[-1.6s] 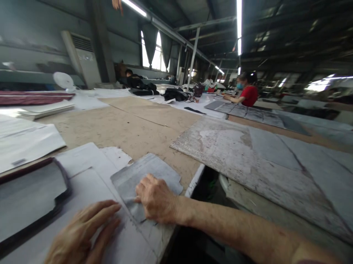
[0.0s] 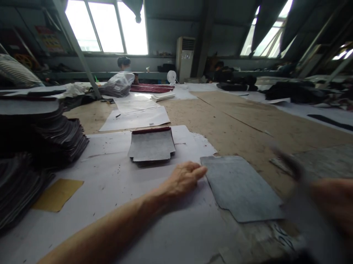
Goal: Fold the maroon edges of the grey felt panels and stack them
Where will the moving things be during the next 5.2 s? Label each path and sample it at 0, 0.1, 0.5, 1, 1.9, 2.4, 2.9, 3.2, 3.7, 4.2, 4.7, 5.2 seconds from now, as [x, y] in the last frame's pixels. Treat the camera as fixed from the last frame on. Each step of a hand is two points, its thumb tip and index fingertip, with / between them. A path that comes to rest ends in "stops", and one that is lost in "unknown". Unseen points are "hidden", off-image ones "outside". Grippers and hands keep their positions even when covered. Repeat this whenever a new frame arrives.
grey felt panel with maroon edge: hidden [209, 214] [164, 228] [151, 231] [156, 228] [152, 226] [148, 227] [146, 226] [138, 225] [133, 222] stops
left hand: [206, 169]/[206, 178] [192, 160]/[195, 181] [164, 197]/[166, 192] [171, 187]/[178, 188] [175, 195]/[179, 193] [154, 189]/[166, 185] [154, 193]/[163, 190] [155, 193]/[162, 192] [132, 189]/[146, 190] [131, 192]/[144, 193] [124, 190]/[132, 190] [117, 193]/[128, 198]

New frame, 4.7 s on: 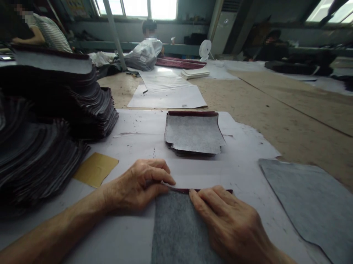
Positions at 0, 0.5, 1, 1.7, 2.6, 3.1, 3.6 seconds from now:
grey felt panel with maroon edge: [189, 235] [189, 235] [186, 232] [183, 229] [184, 228] [172, 203] [205, 195]
left hand: [170, 186]/[179, 189] [161, 188]/[172, 195] [159, 185]/[172, 193] [150, 214]/[160, 216] [154, 210]/[162, 210] [167, 188]/[164, 186] [162, 167]/[164, 174]
right hand: [209, 203]/[190, 196] [208, 206]/[187, 190] [188, 203]/[174, 198] [189, 197]/[165, 185] [190, 188]/[189, 189] unknown

